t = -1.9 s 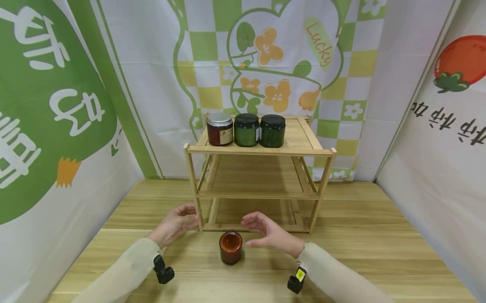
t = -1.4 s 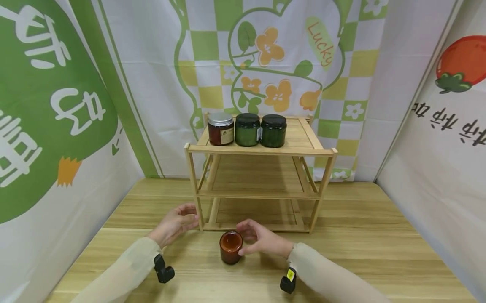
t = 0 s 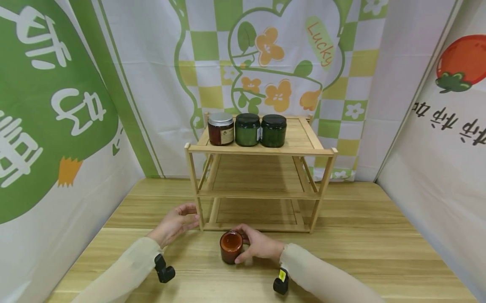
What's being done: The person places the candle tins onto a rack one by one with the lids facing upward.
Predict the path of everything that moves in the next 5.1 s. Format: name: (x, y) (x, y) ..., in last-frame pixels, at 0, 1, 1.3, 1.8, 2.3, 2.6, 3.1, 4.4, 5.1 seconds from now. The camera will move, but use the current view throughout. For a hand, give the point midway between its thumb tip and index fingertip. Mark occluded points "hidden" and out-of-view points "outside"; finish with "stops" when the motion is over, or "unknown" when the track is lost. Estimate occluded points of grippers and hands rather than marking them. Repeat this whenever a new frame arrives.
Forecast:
amber candle jar with black lid: (232, 247) (232, 248) (232, 249) (235, 248) (238, 241) (240, 240) (243, 237) (261, 222) (272, 211)
right hand: (226, 243) (227, 243) (227, 243) (229, 242) (232, 237) (233, 236) (236, 232) (253, 218) (262, 205)

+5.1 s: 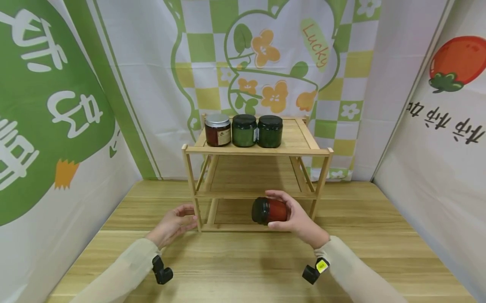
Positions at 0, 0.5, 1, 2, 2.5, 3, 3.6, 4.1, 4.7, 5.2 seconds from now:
amber candle jar with black lid: (270, 211) (273, 207) (278, 202) (287, 183) (293, 164) (298, 142) (304, 121) (302, 123) (300, 125) (297, 128)
right hand: (259, 206) (265, 199) (269, 195) (279, 178) (287, 160) (292, 138) (298, 118) (295, 119) (293, 121) (291, 124)

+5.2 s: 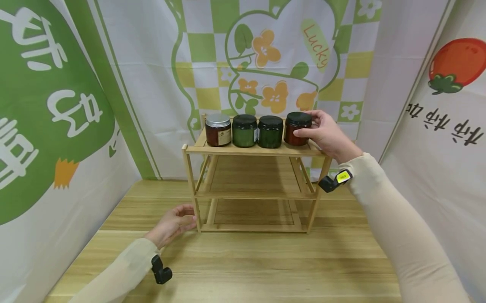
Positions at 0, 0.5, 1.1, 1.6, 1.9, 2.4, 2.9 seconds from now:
right hand: (291, 125) (291, 127) (290, 128) (295, 124) (307, 118) (341, 126) (339, 170)

